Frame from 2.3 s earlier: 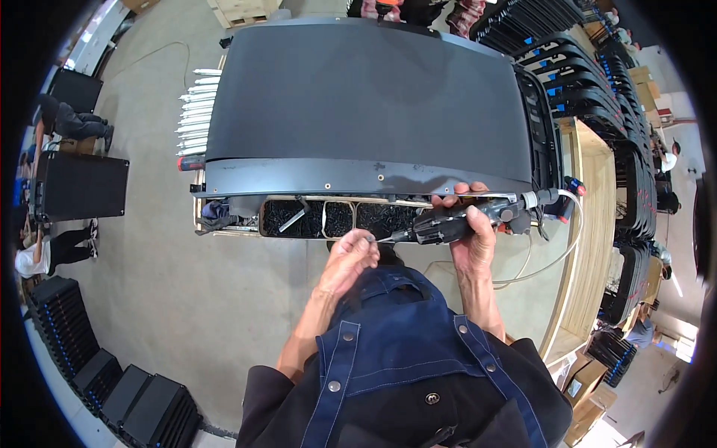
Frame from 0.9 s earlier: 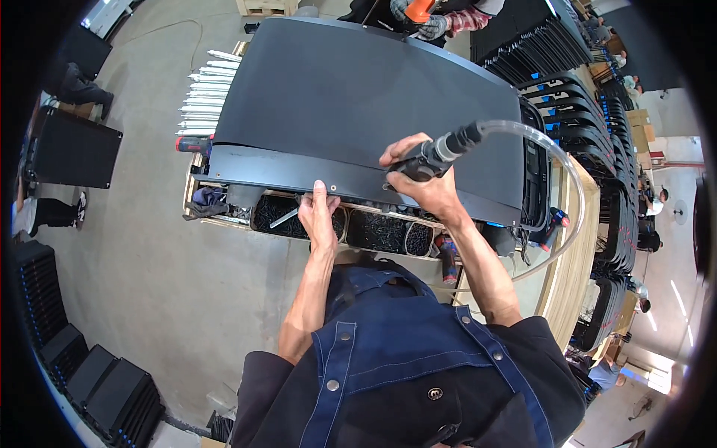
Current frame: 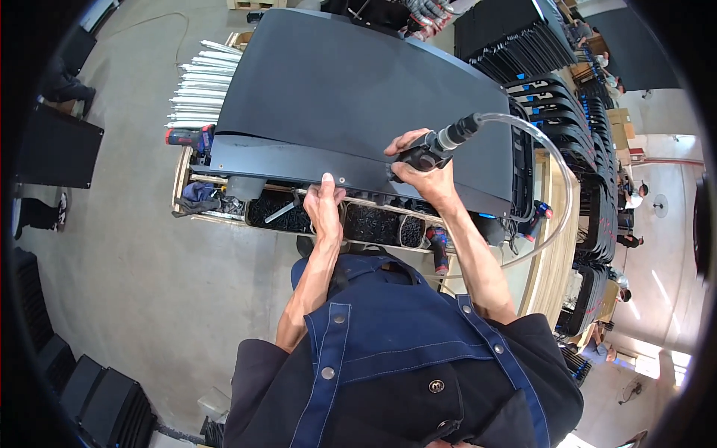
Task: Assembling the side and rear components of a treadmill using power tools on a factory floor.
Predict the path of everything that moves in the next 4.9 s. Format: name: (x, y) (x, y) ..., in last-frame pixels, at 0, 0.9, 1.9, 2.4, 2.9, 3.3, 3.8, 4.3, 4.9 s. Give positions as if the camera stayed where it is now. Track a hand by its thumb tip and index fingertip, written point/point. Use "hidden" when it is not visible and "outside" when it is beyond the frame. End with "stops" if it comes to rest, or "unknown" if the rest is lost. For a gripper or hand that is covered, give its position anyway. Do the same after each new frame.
black pneumatic screwdriver: (426, 153) (436, 163) (439, 171) (439, 171) (439, 171) (439, 171) (436, 173) (436, 160) (433, 166)
flat metal wrench: (281, 211) (281, 211) (273, 214) (355, 285) (407, 280) (402, 254) (365, 256) (374, 224) (377, 222)
left hand: (326, 175)/(334, 182) (323, 182)/(331, 185) (285, 216)/(283, 213) (329, 252)/(331, 248) (388, 247)/(381, 240) (399, 255)/(391, 248) (362, 209)/(363, 216) (381, 178)/(385, 182) (381, 182)/(378, 174)
right hand: (396, 170)/(401, 147) (407, 165)/(421, 139) (327, 215)/(327, 209) (342, 226)/(338, 227) (402, 242)/(400, 235) (408, 256)/(413, 247) (421, 188)/(431, 154) (414, 181)/(426, 145) (413, 182)/(425, 156)

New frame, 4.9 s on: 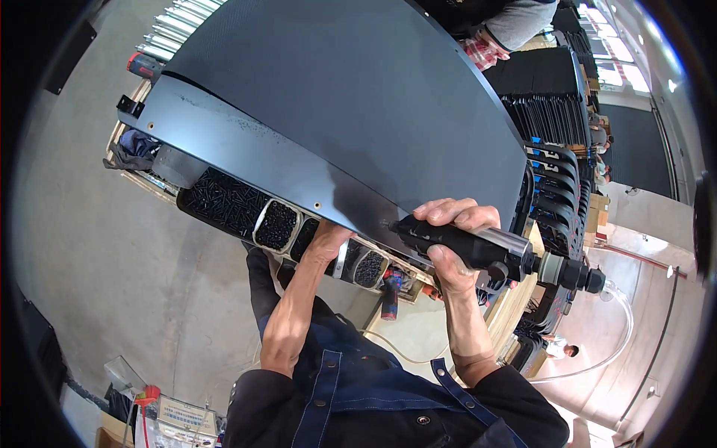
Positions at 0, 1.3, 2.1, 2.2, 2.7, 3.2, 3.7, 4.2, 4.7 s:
black pneumatic screwdriver: (476, 246) (504, 348) (454, 304) (448, 300) (456, 302) (456, 302) (456, 302) (456, 302) hidden
orange pneumatic screwdriver: hidden hidden (433, 292) (433, 292) (433, 292) (423, 303) (439, 357) (465, 386) (498, 362)
flat metal wrench: (341, 259) (230, 209) stops
left hand: (362, 209)/(360, 196) (323, 199)/(335, 202) (275, 263)/(277, 266) (280, 270)/(280, 271) (304, 236)/(289, 222) (312, 251)/(312, 239) (319, 246)/(319, 240) (332, 250)/(336, 250) (394, 313)/(398, 311)
right hand: (430, 251)/(462, 221) (506, 339)/(510, 329) (445, 300)/(451, 298) (441, 300)/(443, 299) (415, 312)/(416, 305) (421, 297)/(424, 294) (450, 366)/(442, 361) (484, 387)/(478, 376) (502, 357)/(513, 342)

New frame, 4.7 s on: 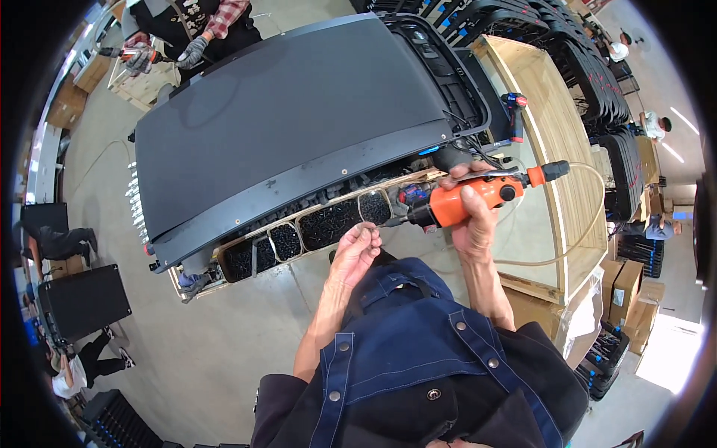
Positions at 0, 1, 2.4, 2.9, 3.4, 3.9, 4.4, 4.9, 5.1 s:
orange pneumatic screwdriver: (468, 200) (522, 140) (487, 110) (486, 140) (463, 156) (411, 155) (355, 135) (366, 132) (374, 140)
left hand: (364, 231)/(371, 227) (436, 157)/(441, 166) (417, 186)/(418, 168) (388, 193)/(385, 184) (363, 198)/(367, 192) (349, 180)/(360, 180) (351, 219)/(360, 215) (322, 217)/(330, 211) (313, 220)/(323, 212)
right hand: (465, 192)/(476, 165) (510, 138)/(521, 125) (463, 115)/(466, 95) (474, 147)/(477, 118) (451, 160)/(463, 129) (383, 165)/(407, 131) (327, 160)/(325, 134) (342, 149)/(345, 112) (359, 145)/(363, 109)

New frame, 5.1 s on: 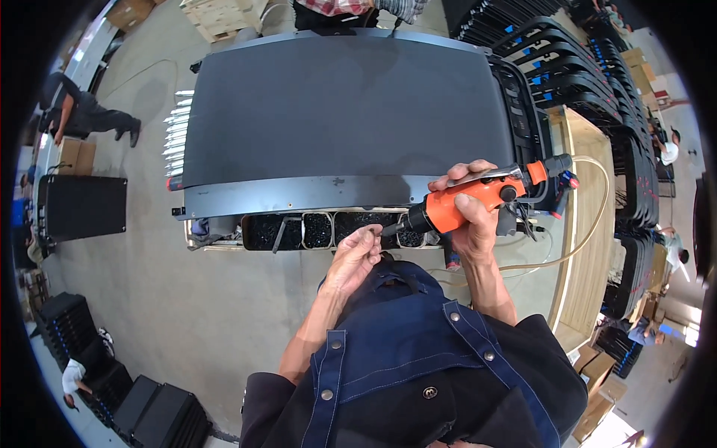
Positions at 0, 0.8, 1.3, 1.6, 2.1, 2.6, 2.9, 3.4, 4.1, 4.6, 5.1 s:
orange pneumatic screwdriver: (470, 199) (376, 199) (304, 188) (307, 180) (323, 180) (312, 180) (263, 186) (197, 197) (183, 190) (313, 226) (496, 276)
left hand: (368, 233)/(378, 227) (307, 217)/(318, 217) (301, 234)/(313, 233) (283, 250)/(297, 243) (256, 243)/(265, 235) (239, 243)/(246, 235) (216, 231)/(226, 227) (204, 213)/(209, 217) (230, 238)/(241, 249) (276, 263)/(285, 250) (335, 237)/(335, 236)
right hand: (458, 199)/(471, 166) (336, 203)/(355, 166) (262, 200)/(255, 181) (262, 193)/(262, 174) (278, 186)/(288, 146) (271, 176)/(287, 146) (215, 188)/(229, 156) (152, 210)/(153, 180) (158, 218)/(150, 198) (275, 226)/(291, 212) (488, 266)/(496, 268)

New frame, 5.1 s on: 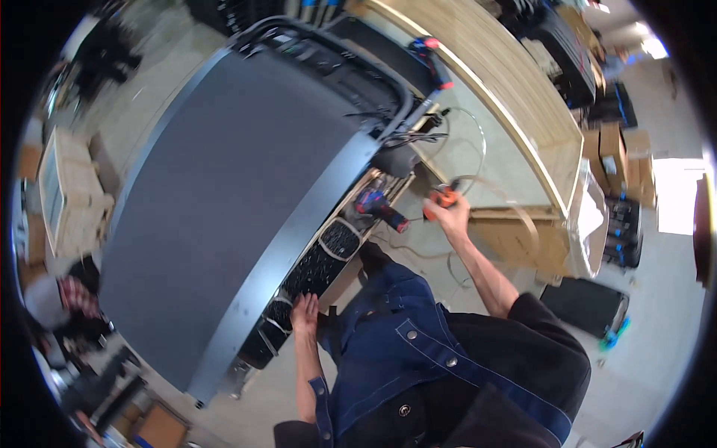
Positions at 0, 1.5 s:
orange pneumatic screwdriver: (443, 200) (475, 88)
left hand: (301, 297)/(302, 294) (493, 97)/(490, 94)
right hand: (427, 201)/(437, 192) (452, 117)/(449, 119)

